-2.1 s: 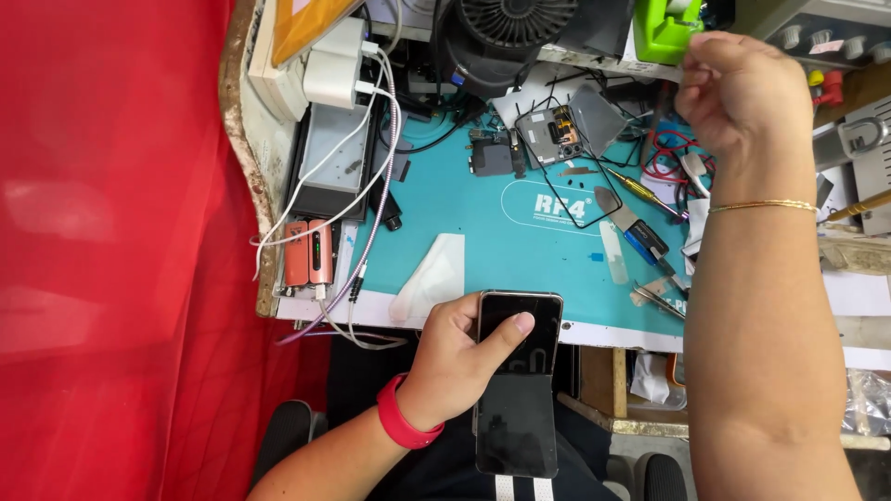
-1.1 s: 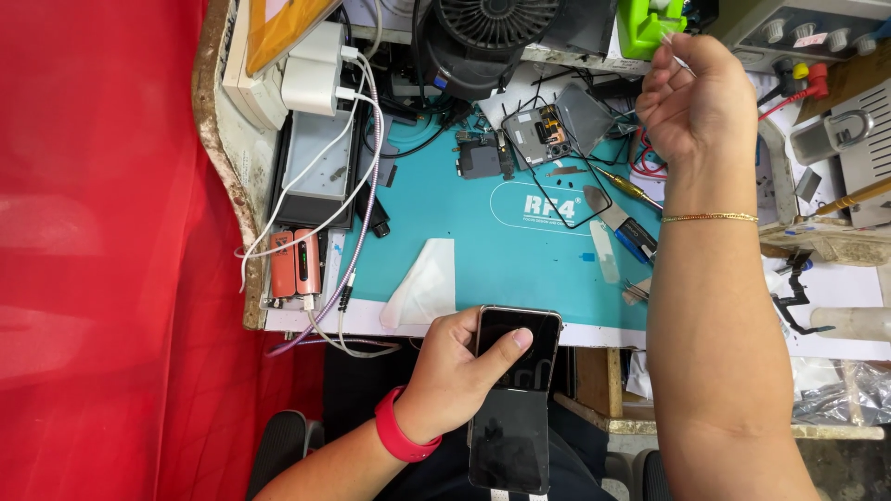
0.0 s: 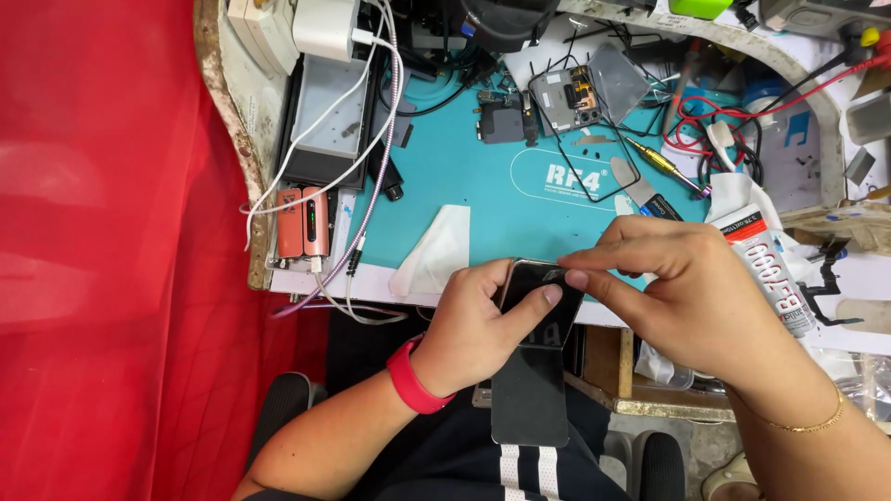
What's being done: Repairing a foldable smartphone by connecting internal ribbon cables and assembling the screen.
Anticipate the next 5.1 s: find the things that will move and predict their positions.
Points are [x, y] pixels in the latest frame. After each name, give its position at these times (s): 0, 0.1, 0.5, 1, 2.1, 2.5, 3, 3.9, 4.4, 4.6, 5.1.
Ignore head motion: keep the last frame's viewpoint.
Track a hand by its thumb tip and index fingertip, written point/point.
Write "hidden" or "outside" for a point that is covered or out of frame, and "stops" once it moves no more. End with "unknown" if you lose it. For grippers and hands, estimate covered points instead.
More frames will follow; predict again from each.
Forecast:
foldable smartphone with loose screen: [532, 348] [531, 346] [530, 342] [531, 341] [547, 373] [549, 373] [559, 336] [576, 213] [573, 226] [565, 228] [572, 222]
left hand: [556, 288]/[544, 302] [554, 285]/[552, 294] [552, 284]/[525, 307] [550, 283]/[508, 308] [576, 315]/[549, 332] [575, 317]/[526, 334] [536, 286]/[535, 263] [510, 228]/[484, 247] [558, 271]/[540, 171] [569, 270]/[559, 185] [581, 262]/[563, 174]
right hand: [572, 279]/[554, 272] [568, 280]/[549, 265] [560, 274]/[545, 262] [557, 269]/[552, 258] [596, 317]/[565, 287] [637, 330]/[568, 291] [686, 301]/[614, 274] [692, 216]/[691, 218] [648, 176]/[658, 184] [635, 181]/[645, 185] [672, 203]/[670, 187]

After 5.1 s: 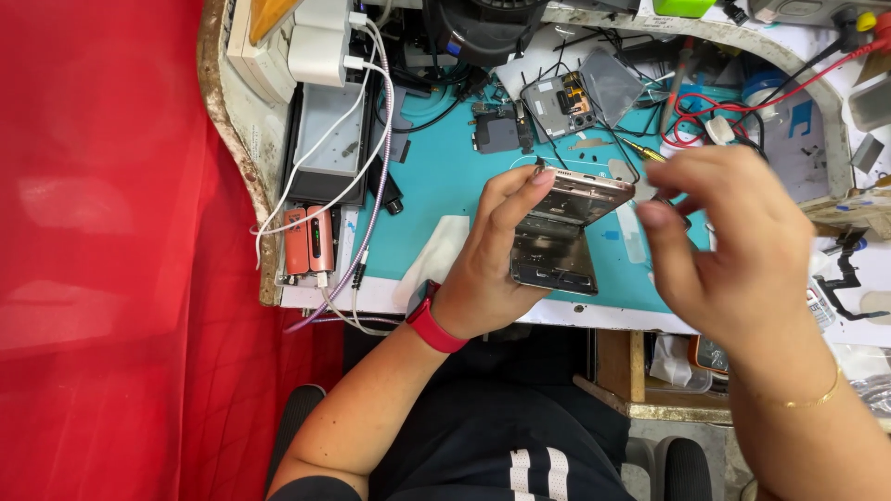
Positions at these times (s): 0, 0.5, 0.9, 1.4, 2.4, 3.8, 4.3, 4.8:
foldable smartphone with loose screen: [562, 227] [568, 218] [566, 222] [532, 217] [532, 217] [545, 222] stops
wooden drawer: [710, 379] [710, 379] [710, 379] [784, 394] [721, 419] stops
phone in orange case: [711, 355] [711, 355] [711, 355] [711, 355] [780, 425] [790, 344] [795, 354] [795, 354]
neon green sheet: hidden hidden hidden hidden [776, 370] [787, 364] [789, 362] [735, 355]
left hand: [577, 266]/[548, 181] [587, 260]/[553, 176] [559, 259]/[510, 182] [498, 209]/[502, 165] [538, 245]/[506, 170] [542, 245]/[520, 186] [553, 247]/[533, 187] [564, 263]/[518, 175]
right hand: [656, 204]/[654, 187] [606, 302]/[600, 285] [600, 313]/[590, 288] [723, 417]/[717, 405] [765, 465]/[799, 397] [817, 391]/[822, 350] [827, 390]/[861, 391] [799, 425]/[776, 412]

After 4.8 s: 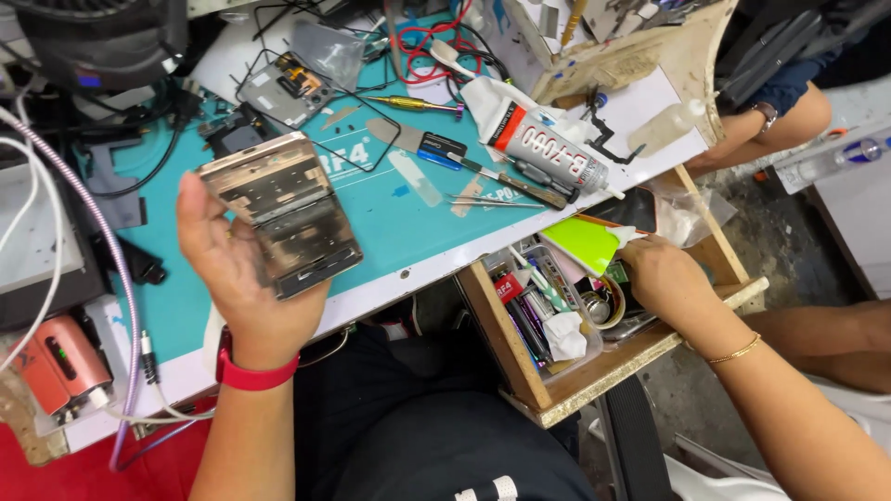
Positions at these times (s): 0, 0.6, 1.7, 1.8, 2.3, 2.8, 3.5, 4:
foldable smartphone with loose screen: [283, 213] [287, 216] [305, 228] [306, 229] [297, 229] stops
black-handled scissors: hidden [633, 268] [469, 308] [466, 309] [454, 309] [453, 306] [599, 346] [588, 295]
left hand: [335, 242]/[192, 183] [330, 243]/[219, 197] [335, 251]/[257, 203] [335, 251]/[257, 203] [347, 255]/[256, 201] [348, 256]/[256, 201] [337, 251]/[250, 203] [344, 249]/[246, 205]
right hand: [648, 267]/[631, 266] [648, 279]/[626, 260] [501, 346]/[478, 296] [499, 347]/[474, 295] [487, 344]/[458, 292] [488, 335]/[452, 286] [619, 362]/[578, 331] [598, 316]/[582, 270]

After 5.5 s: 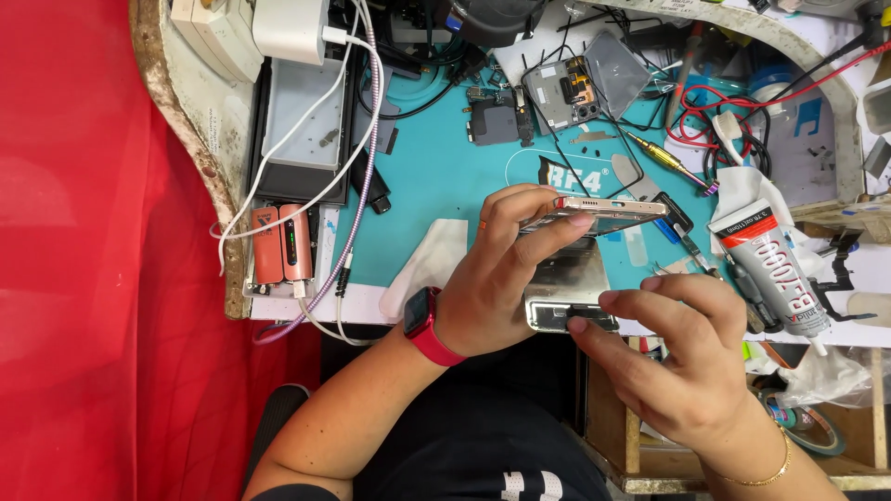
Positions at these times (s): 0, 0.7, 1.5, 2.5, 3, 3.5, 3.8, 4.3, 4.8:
foldable smartphone with loose screen: [578, 257] [580, 258] [581, 259] [575, 244] [592, 246] [588, 276] stops
metal tweezers: [663, 270] [663, 270] [663, 270] [663, 270] [717, 267] [702, 305] [653, 295] [637, 302] [630, 297]
left hand: [588, 281]/[580, 223] [593, 287]/[580, 223] [595, 294]/[579, 223] [585, 277]/[551, 186] [590, 273]/[563, 207] [577, 277]/[560, 243] stops
right hand: [593, 331]/[577, 324] [598, 330]/[587, 326] [612, 325]/[612, 327] [717, 257]/[714, 249] [730, 281]/[723, 263] [742, 317]/[726, 287] [706, 315]/[681, 289] [694, 330]/[672, 297] [685, 317]/[664, 291]

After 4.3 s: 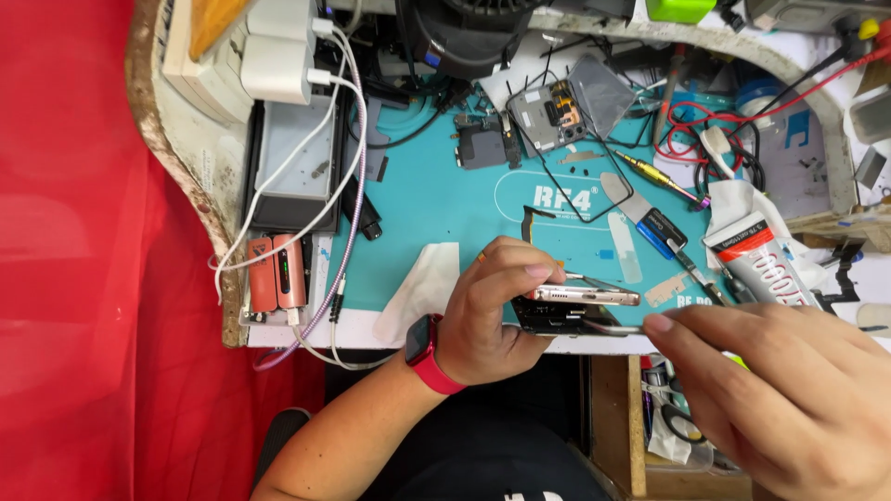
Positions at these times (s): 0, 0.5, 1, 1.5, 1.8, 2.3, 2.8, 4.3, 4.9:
foldable smartphone with loose screen: [576, 306] [577, 302] [578, 302] [579, 302] [579, 303] [581, 304] [584, 281] [592, 307] [586, 224]
metal tweezers: [618, 328] [614, 322] [617, 315] [615, 314] [618, 315] [699, 344] [641, 274] [632, 259] [632, 259]
left hand: [566, 304]/[541, 277] [572, 307]/[542, 272] [561, 293]/[543, 273] [561, 293]/[543, 274] [562, 295]/[542, 283] [563, 300]/[544, 287] [581, 291]/[558, 266] [573, 311]/[571, 282] [563, 233]/[572, 202]
right hand: [678, 355]/[655, 322] [670, 341]/[648, 315] [661, 331]/[648, 310] [662, 337]/[645, 313] [665, 342]/[645, 318] [741, 369]/[732, 335] [653, 284]/[649, 264] [626, 315]/[638, 290] [630, 229]/[645, 208]

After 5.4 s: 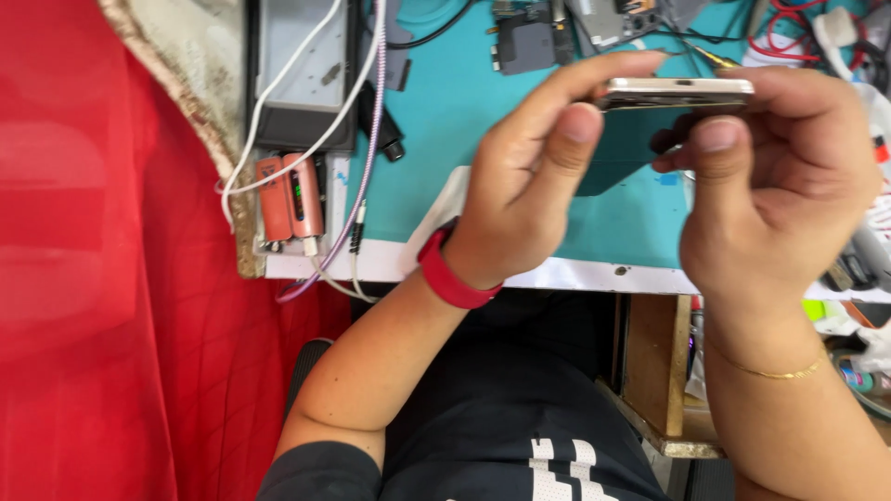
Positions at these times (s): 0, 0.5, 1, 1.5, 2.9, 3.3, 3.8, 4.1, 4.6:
foldable smartphone with loose screen: [654, 118] [648, 121] [650, 123] [649, 124] [662, 112] [665, 119] [658, 127] [667, 169] [653, 248]
left hand: [591, 117]/[647, 63] [600, 106]/[628, 70] [601, 104]/[617, 77] [598, 106]/[619, 78] [617, 122]/[642, 64] [615, 124]/[646, 73] [646, 133]/[640, 87] [659, 177]/[640, 106] [641, 257]/[629, 197]
right hand: [724, 125]/[743, 90] [719, 121]/[726, 84] [722, 115]/[720, 88] [720, 114]/[718, 93] [726, 115]/[737, 83] [714, 124]/[736, 97] [715, 130]/[738, 112] outside/[857, 47] outside

